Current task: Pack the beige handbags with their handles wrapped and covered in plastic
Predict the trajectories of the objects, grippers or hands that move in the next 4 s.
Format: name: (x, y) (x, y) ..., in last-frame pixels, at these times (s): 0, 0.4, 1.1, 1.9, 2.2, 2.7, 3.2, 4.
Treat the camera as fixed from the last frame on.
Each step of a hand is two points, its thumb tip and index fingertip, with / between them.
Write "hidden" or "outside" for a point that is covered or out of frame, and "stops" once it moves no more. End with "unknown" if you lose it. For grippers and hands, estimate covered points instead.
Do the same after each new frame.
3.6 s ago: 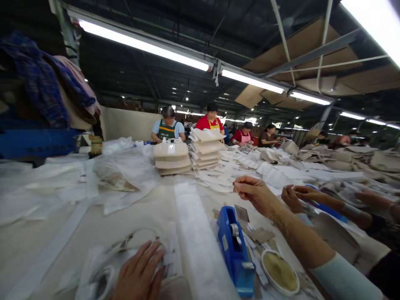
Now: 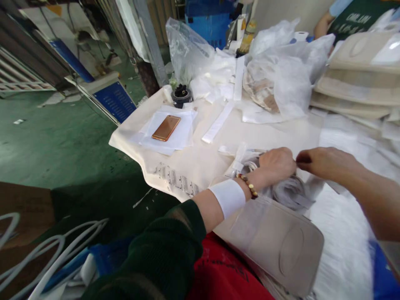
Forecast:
beige handbag with wrapped handles: hidden (268, 229) (271, 225) (268, 223) (263, 222) (262, 220) stops
right hand: (296, 166)/(297, 165) (299, 158)/(299, 164) (310, 169)/(305, 165) (310, 167)/(296, 165) (298, 168)/(288, 167) (297, 163)/(292, 165) (327, 160)/(314, 156) (328, 160)/(320, 159)

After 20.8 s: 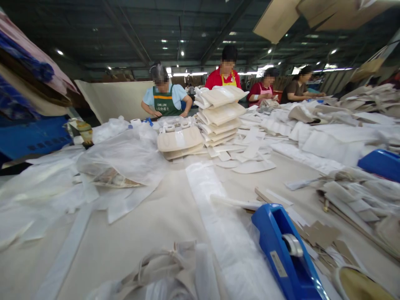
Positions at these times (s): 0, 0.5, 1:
white wrapping strip: hidden (211, 184) outside

